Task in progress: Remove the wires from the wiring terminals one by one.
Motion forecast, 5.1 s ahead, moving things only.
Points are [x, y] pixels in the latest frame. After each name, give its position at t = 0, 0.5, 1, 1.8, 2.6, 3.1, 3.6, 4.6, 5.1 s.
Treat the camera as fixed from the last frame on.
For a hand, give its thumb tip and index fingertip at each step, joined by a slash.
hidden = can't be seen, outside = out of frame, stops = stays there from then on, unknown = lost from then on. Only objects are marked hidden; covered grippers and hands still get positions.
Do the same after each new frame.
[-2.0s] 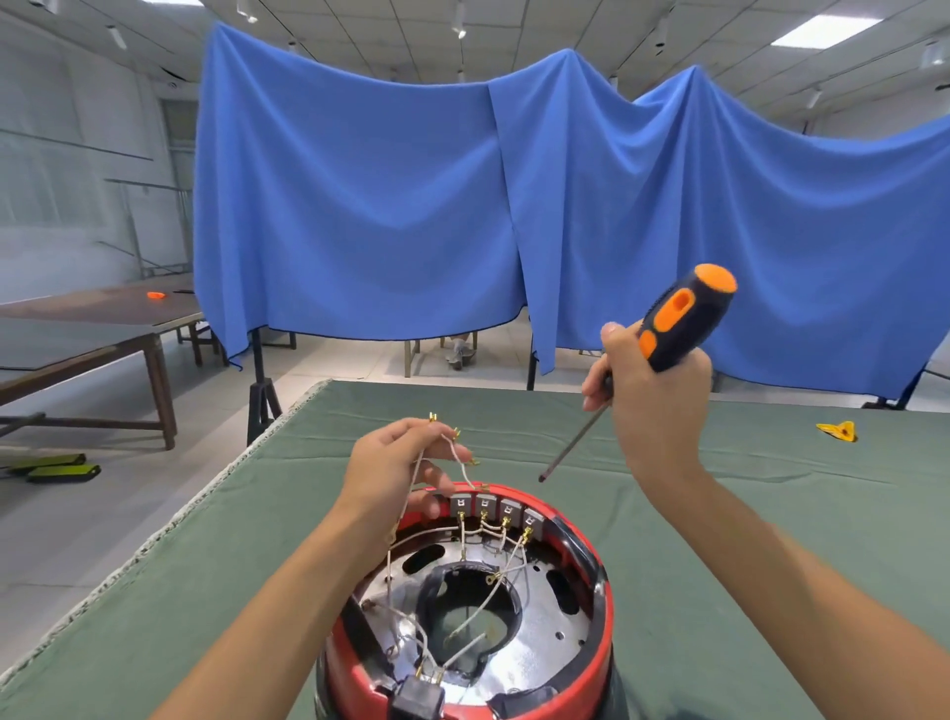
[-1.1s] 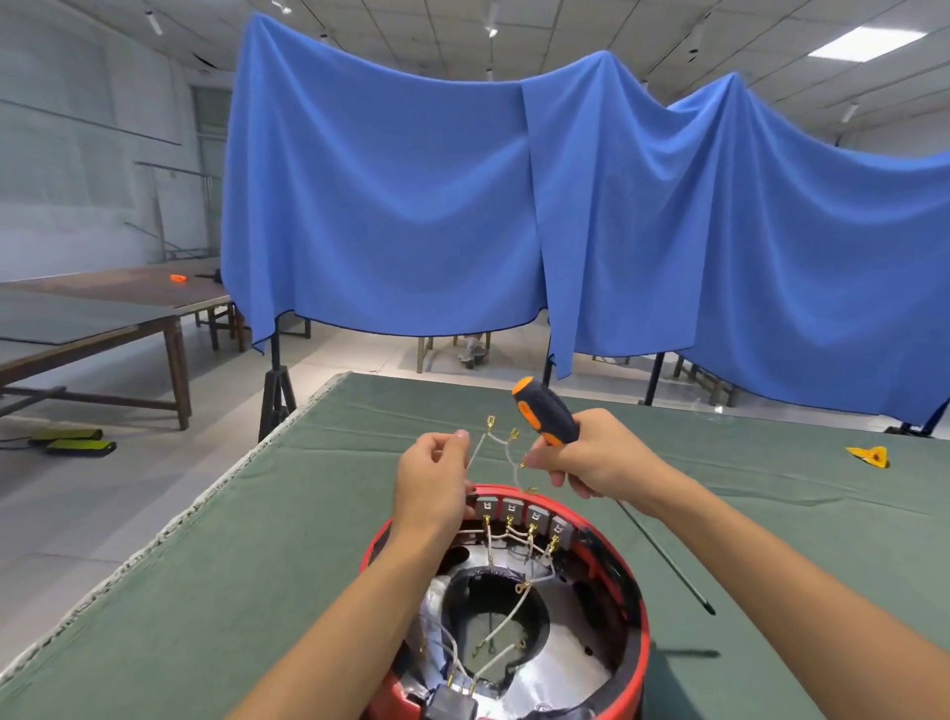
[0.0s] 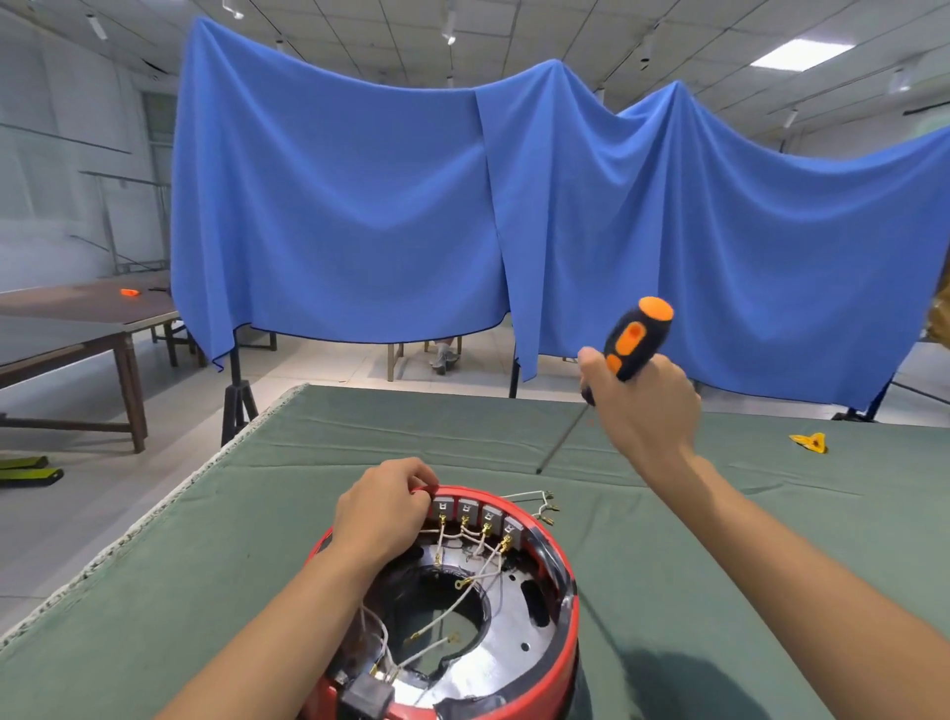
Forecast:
orange and black screwdriver: [601, 383] [583, 406] [603, 455] [582, 441] [571, 400] [580, 416] [572, 410] [557, 390] [550, 384]
right hand: [592, 351]/[609, 395] [567, 371]/[552, 408] [600, 421]/[573, 449] [578, 412]/[562, 437] [576, 371]/[567, 391] [582, 391]/[572, 414] [574, 385]/[570, 408] [554, 366]/[557, 388] [553, 354]/[550, 376]

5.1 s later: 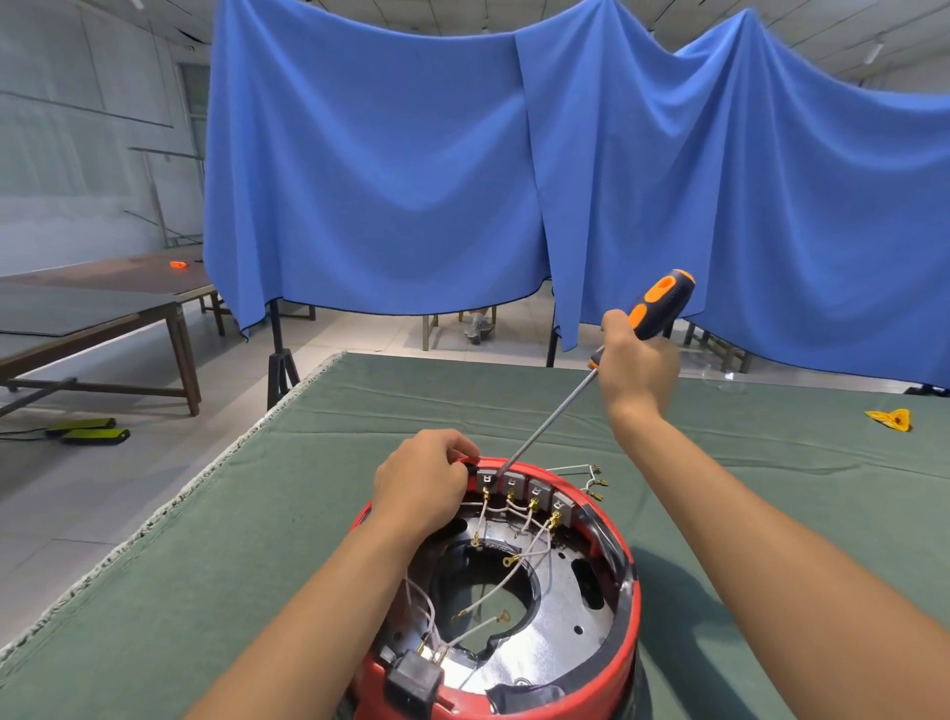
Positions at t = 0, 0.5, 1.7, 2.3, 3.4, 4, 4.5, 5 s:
orange and black screwdriver: [606, 352] [609, 361] [631, 395] [591, 351] [653, 445] [639, 452] [657, 434] [611, 443]
short white wire with brass terminals: [481, 520] [481, 520] [481, 520] [481, 520] hidden hidden [578, 410] [568, 420]
left hand: [454, 461]/[478, 451] [454, 460]/[479, 450] [452, 461]/[478, 450] [452, 460]/[478, 450] [507, 507]/[483, 542] [486, 470]/[468, 498] [570, 411]/[564, 417] [564, 416]/[568, 443]
right hand: [610, 319]/[606, 343] [602, 333]/[601, 360] [628, 355]/[611, 394] [594, 318]/[588, 343] [648, 408]/[632, 428] [604, 425]/[611, 420] [633, 402]/[627, 393] [574, 443]/[584, 428]

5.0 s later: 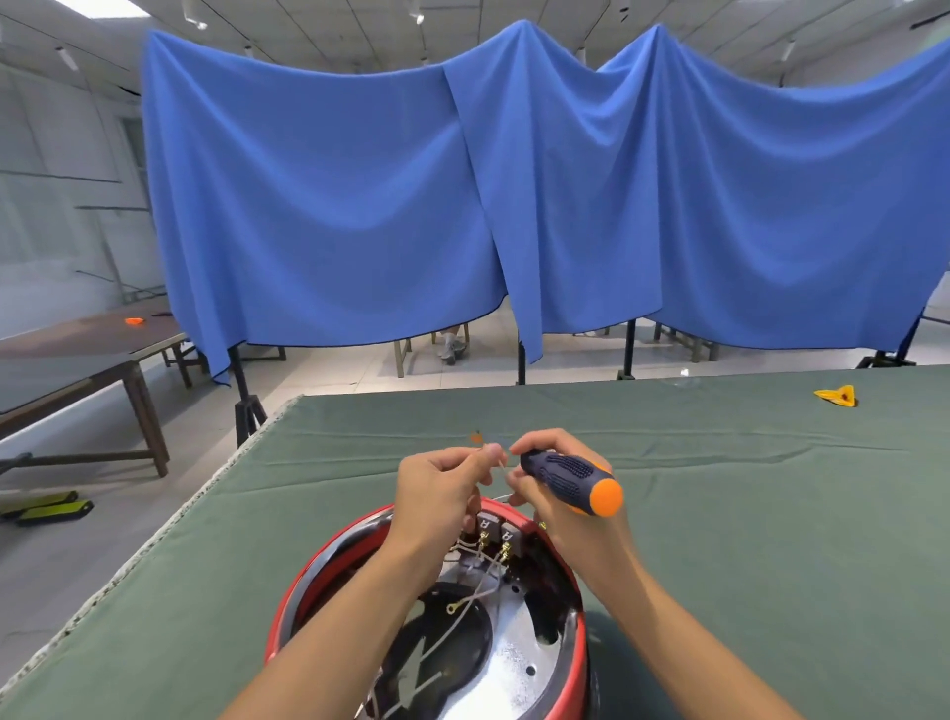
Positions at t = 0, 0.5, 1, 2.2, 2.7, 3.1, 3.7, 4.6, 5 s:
orange and black screwdriver: [546, 468] [556, 483] [556, 462] [589, 430] [592, 438] [595, 433] [577, 399] [579, 408] [604, 422]
short white wire with brass terminals: [493, 453] [524, 468] [521, 500] stops
left hand: [499, 446]/[505, 472] [441, 472]/[440, 476] [428, 479]/[427, 502] [435, 474]/[398, 510] [427, 468]/[401, 508] [425, 466]/[410, 499] stops
right hand: [512, 472]/[516, 456] [550, 494]/[530, 484] [539, 469]/[535, 468] [579, 401]/[578, 436] [586, 407]/[587, 438] [592, 407]/[582, 430] [579, 367]/[582, 382] [586, 381]/[580, 397] [612, 392]/[599, 413]

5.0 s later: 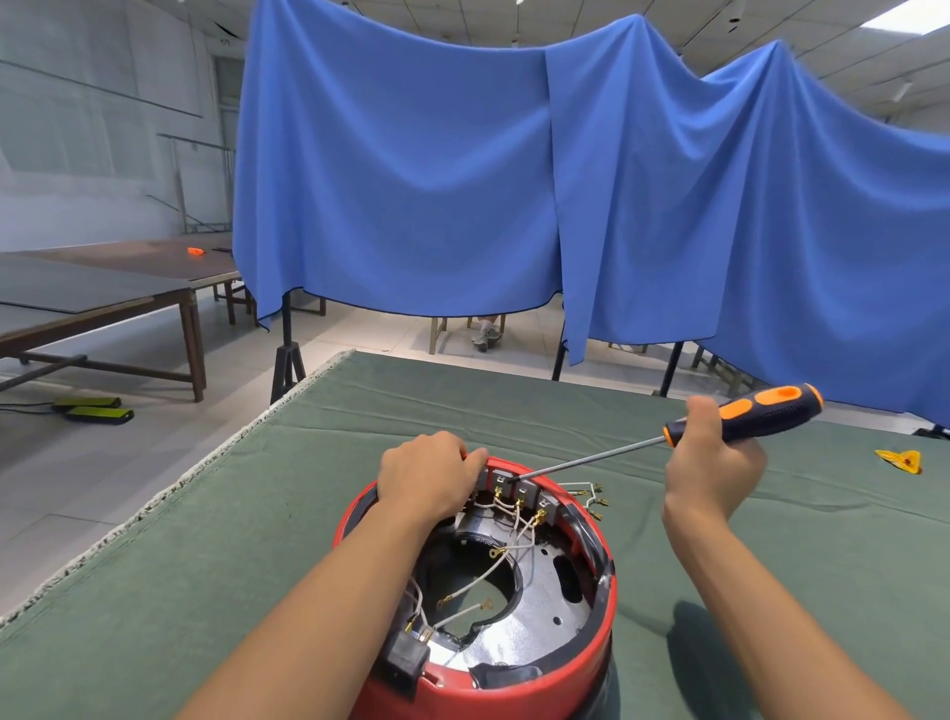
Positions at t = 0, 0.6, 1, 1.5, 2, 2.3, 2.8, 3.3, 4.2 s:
orange and black screwdriver: [680, 432] [653, 419] [668, 424] [655, 412] [637, 394] [654, 407] [621, 403] [628, 372] [683, 448]
left hand: [485, 437]/[461, 467] [483, 438]/[461, 467] [481, 439]/[458, 468] [481, 440]/[455, 470] [482, 440]/[455, 465] [482, 440]/[456, 466] [481, 441]/[457, 470] [482, 438]/[460, 467] [465, 454]/[466, 467]
right hand: [695, 404]/[677, 422] [664, 394]/[655, 410] [681, 398]/[668, 413] [664, 382]/[658, 400] [648, 365]/[646, 382] [662, 372]/[653, 396] [614, 374]/[631, 413] [629, 347]/[621, 376] [698, 410]/[671, 433]

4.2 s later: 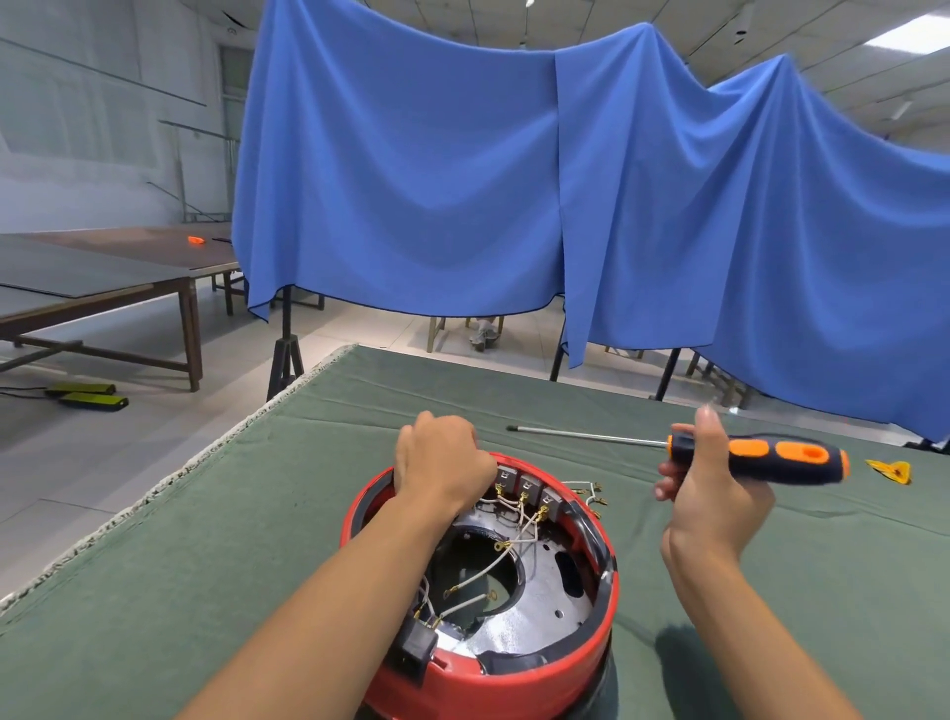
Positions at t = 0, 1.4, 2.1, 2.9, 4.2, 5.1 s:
orange and black screwdriver: [686, 448] [695, 453] [686, 440] [649, 408] [664, 400] [631, 368]
round red cooker base: [479, 586] [497, 591] [500, 596] [503, 590] stops
left hand: [471, 448]/[471, 461] [490, 465]/[493, 449] [494, 451]/[499, 459] [503, 450]/[499, 466] [498, 452]/[497, 466] [496, 457]/[494, 477]
right hand: [701, 412]/[674, 433] [701, 423]/[676, 442] [689, 403]/[666, 428] [660, 386]/[649, 400] [669, 371]/[649, 399] [632, 346]/[624, 369]

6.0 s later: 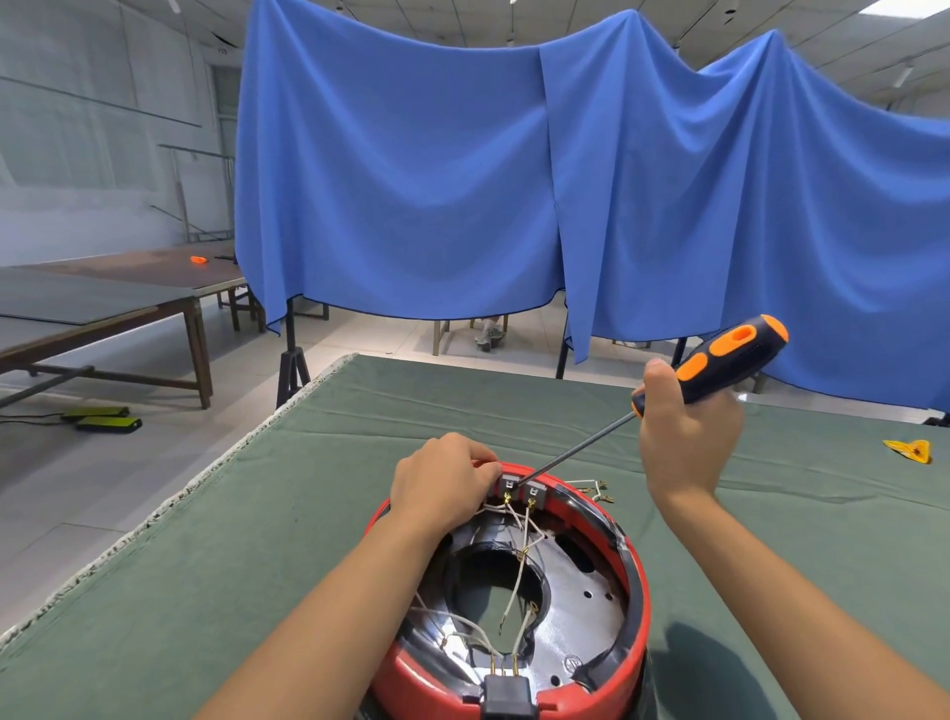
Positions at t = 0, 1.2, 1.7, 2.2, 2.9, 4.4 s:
orange and black screwdriver: [656, 398] [644, 384] [645, 386] [718, 466] [625, 476] [701, 505]
round red cooker base: [506, 597] [506, 605] [505, 599] [502, 595] [494, 617] [502, 597]
white jumper wire with brass terminals: [496, 509] [496, 509] [496, 509] [496, 509] [501, 540] [593, 507]
left hand: [494, 460]/[497, 477] [493, 461]/[497, 480] [495, 457]/[500, 460] [477, 465]/[480, 476] [504, 546]/[507, 533] [572, 465]/[548, 486]
right hand: [655, 365]/[644, 399] [643, 357]/[643, 397] [653, 360]/[638, 382] [738, 424]/[701, 445] [595, 467]/[602, 454] [674, 479]/[677, 479]

